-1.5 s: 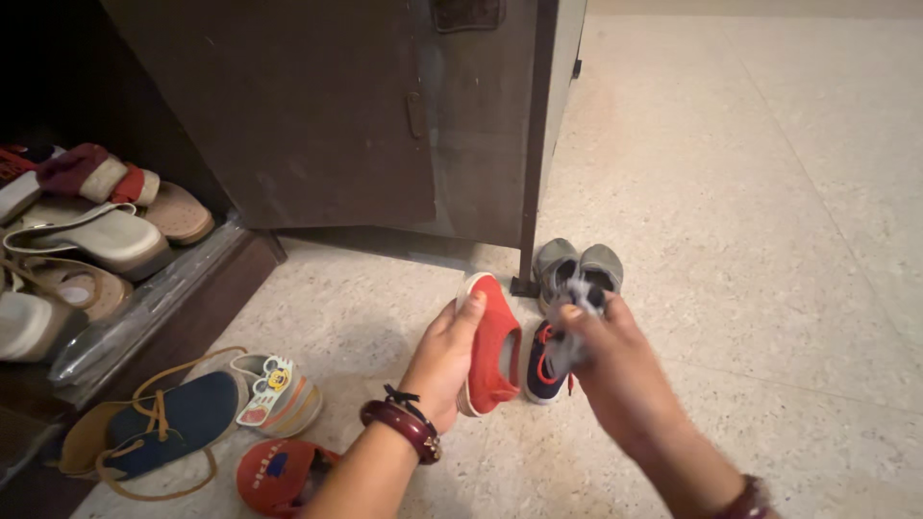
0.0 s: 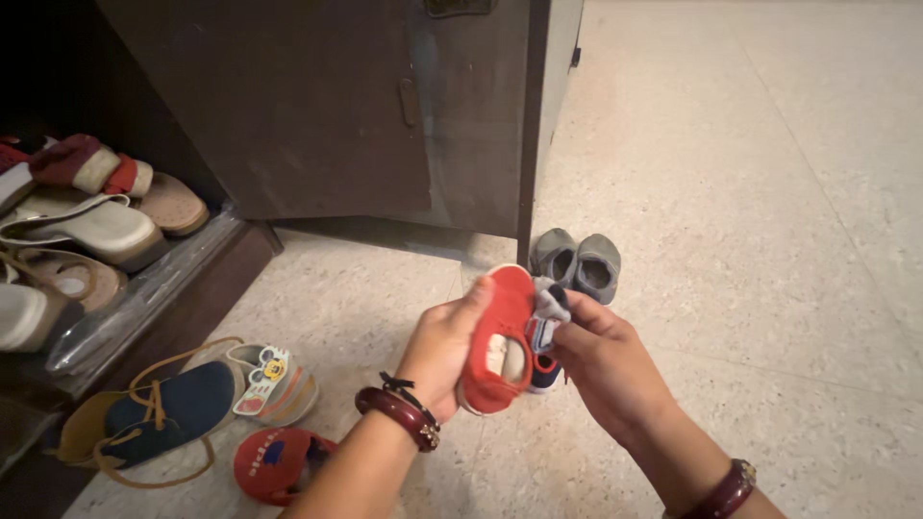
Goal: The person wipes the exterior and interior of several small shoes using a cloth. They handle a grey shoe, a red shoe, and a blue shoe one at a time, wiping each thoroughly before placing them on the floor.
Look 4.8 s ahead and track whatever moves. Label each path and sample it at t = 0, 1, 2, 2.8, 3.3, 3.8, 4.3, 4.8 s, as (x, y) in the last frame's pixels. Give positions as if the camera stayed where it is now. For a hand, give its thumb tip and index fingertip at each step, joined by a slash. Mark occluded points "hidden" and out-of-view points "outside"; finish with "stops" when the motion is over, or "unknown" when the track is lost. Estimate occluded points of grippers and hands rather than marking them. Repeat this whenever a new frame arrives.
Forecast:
small red slip-on shoe with white sole: (499, 340) (471, 334) (461, 292) (492, 328) (500, 345) (507, 343) (493, 354) (512, 321)
grey patterned cloth: (548, 313) (514, 355) (530, 336) (509, 356) (558, 300) (548, 296) (501, 346) (539, 311)
left hand: (479, 282)/(511, 302) (442, 282)/(480, 286) (478, 277)/(423, 243) (481, 289)/(476, 296) (501, 306)/(511, 307) (501, 297)/(508, 286) (485, 305)/(500, 292) (503, 314)/(509, 269)
right hand: (558, 324)/(538, 293) (523, 358)/(509, 323) (520, 347)/(528, 321) (514, 378)/(496, 341) (555, 323)/(548, 284) (548, 321)/(542, 273) (524, 359)/(496, 326) (553, 327)/(540, 295)

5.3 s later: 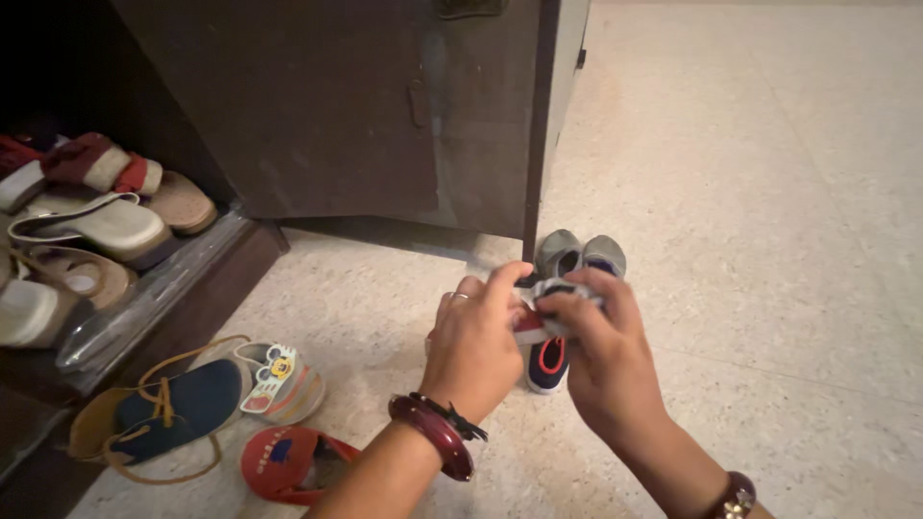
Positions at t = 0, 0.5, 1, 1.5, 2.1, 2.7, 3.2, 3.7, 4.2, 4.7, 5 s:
small red slip-on shoe with white sole: (525, 324) (501, 325) (485, 349) (521, 359) (521, 350) (484, 331) (438, 316) (455, 309) (519, 340) (515, 342) (507, 355)
grey patterned cloth: (564, 300) (556, 320) (505, 349) (557, 303) (581, 295) (535, 326) (502, 356) (480, 359) (544, 319) (534, 307) (524, 322)
left hand: (506, 319)/(526, 270) (455, 296)/(469, 296) (461, 303)/(462, 294) (503, 306)/(539, 318) (496, 286)/(542, 309) (449, 289)/(489, 290) (386, 294)/(435, 282) (416, 272)/(440, 276) (509, 293)/(516, 284) (480, 284)/(529, 302) (502, 291)/(527, 312)
right hand: (578, 329)/(555, 297) (542, 326)/(540, 299) (509, 365)/(502, 323) (551, 322)/(547, 282) (575, 306)/(573, 269) (533, 341)/(528, 305) (494, 374)/(501, 338) (497, 391)/(465, 373) (548, 335)/(534, 296) (544, 340)/(522, 317) (552, 348)/(524, 309)

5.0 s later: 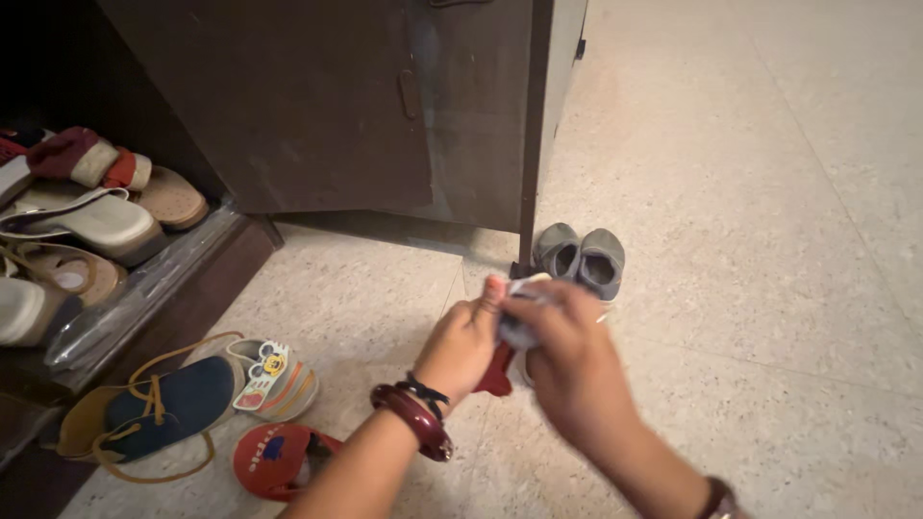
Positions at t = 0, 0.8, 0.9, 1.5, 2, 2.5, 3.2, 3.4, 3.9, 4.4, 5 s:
small red slip-on shoe with white sole: (503, 346) (470, 297) (449, 298) (462, 305) (484, 291) (491, 292) (390, 214) (406, 222) (413, 260) (406, 296) (388, 263)
grey patterned cloth: (519, 313) (517, 342) (498, 347) (499, 351) (554, 369) (571, 369) (577, 327) (567, 332) (553, 341) (546, 346) (541, 352)
left hand: (497, 281)/(523, 302) (433, 255)/(472, 254) (412, 261)/(450, 258) (429, 264)/(466, 265) (457, 264)/(488, 253) (459, 277)/(492, 258) (403, 239)/(376, 177) (403, 272)/(391, 218) (394, 305)/(400, 258) (406, 311)/(402, 290) (399, 299)/(387, 263)
right hand: (548, 338)/(519, 299) (512, 352)/(500, 321) (499, 366)/(487, 328) (493, 359)/(490, 320) (559, 335)/(502, 302) (564, 329)/(525, 312) (587, 318)/(561, 284) (585, 330)/(554, 293) (568, 334)/(539, 306) (562, 345)/(532, 315) (559, 350)/(530, 320)

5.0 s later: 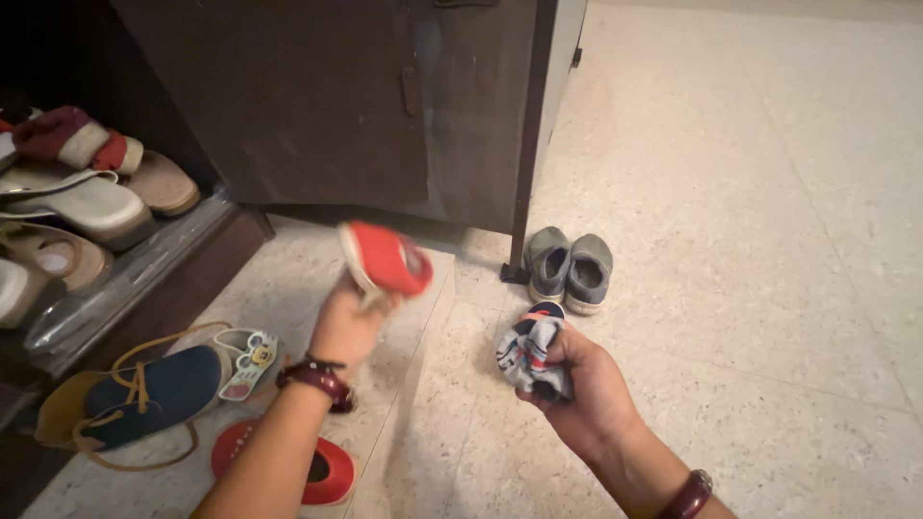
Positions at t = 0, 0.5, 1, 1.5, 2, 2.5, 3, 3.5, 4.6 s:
small red slip-on shoe with white sole: (384, 262) (400, 310) (417, 321) (419, 329) (464, 262) (495, 286) (507, 299) (473, 281) (493, 319)
grey patterned cloth: (532, 358) (537, 358) (528, 358) (525, 352) (509, 369) (506, 390) (550, 383) (539, 306) (500, 364)
left hand: (393, 299)/(382, 263) (396, 339)/(386, 295) (416, 330)/(404, 293) (409, 346)/(411, 311) (425, 267)/(455, 262) (470, 285)/(478, 267) (469, 305)/(494, 301) (431, 274)/(462, 278) (479, 303)/(492, 310)
right hand: (550, 356)/(523, 326) (551, 356)/(530, 324) (544, 352)/(523, 319) (536, 353)/(527, 329) (526, 361)/(493, 305) (519, 371)/(492, 327) (540, 348)/(515, 297) (548, 315)/(546, 278) (505, 365)/(503, 343)

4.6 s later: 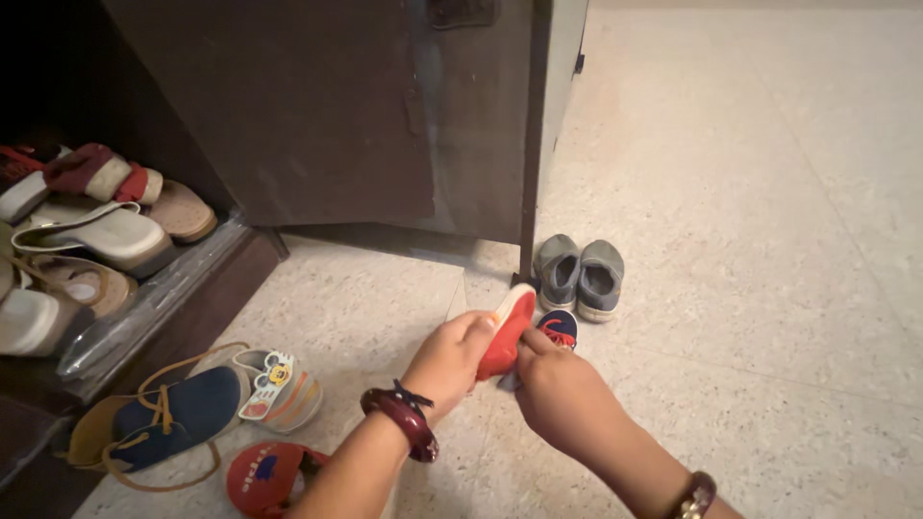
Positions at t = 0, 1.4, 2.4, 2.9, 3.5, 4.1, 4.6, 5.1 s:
small red slip-on shoe with white sole: (503, 333) (520, 343) (503, 298) (516, 318) (542, 335) (520, 310) (471, 300) (475, 297)
grey patterned cloth: (512, 378) (574, 304) (568, 301) (559, 309) (600, 291) (568, 314) (491, 354) (508, 356)
left hand: (488, 318)/(502, 324) (494, 320)/(510, 354) (477, 309)/(497, 310) (513, 347)/(506, 319) (528, 348)/(538, 354) (478, 317)/(509, 328) (435, 306)/(467, 316) (441, 302)/(476, 304)
right hand: (516, 379)/(514, 357) (585, 320)/(579, 290) (570, 329)/(567, 288) (567, 325)/(558, 287) (590, 302)/(592, 272) (565, 320)/(560, 288) (510, 373)/(494, 346) (502, 364)/(502, 339)

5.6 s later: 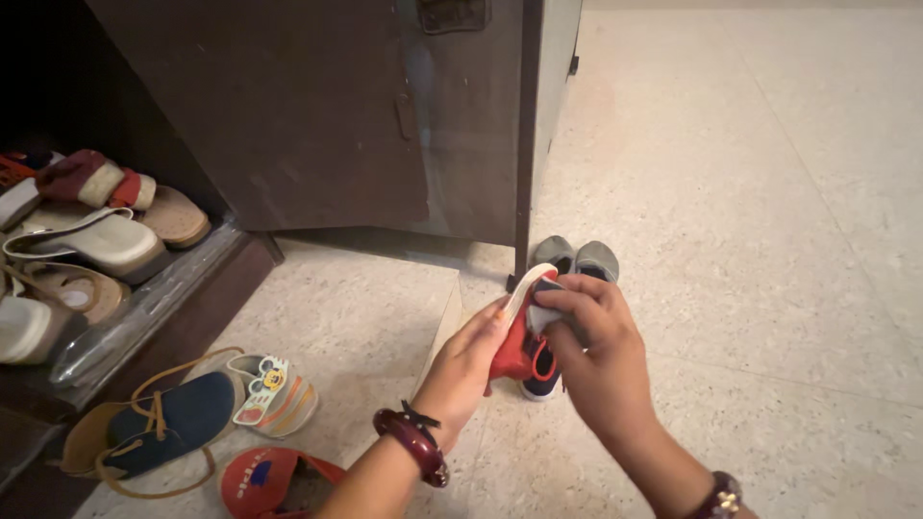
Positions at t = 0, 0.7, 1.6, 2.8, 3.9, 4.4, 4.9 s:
small red slip-on shoe with white sole: (519, 324) (520, 341) (548, 338) (451, 279) (411, 242) (423, 356) (425, 311)
grey patterned cloth: (547, 307) (545, 313) (529, 391) (502, 397) (531, 338) (585, 358) (578, 357)
left hand: (495, 318)/(512, 303) (494, 307)/(524, 324) (477, 319)/(501, 315) (434, 283)/(452, 298) (410, 275)/(362, 229) (412, 381)/(409, 338) (407, 350)/(400, 310)
right hand: (556, 338)/(536, 305) (559, 344)/(544, 318) (531, 357)/(526, 324) (509, 372)/(479, 333) (545, 365)/(529, 315) (587, 375)/(591, 334) (584, 382)/(584, 342)

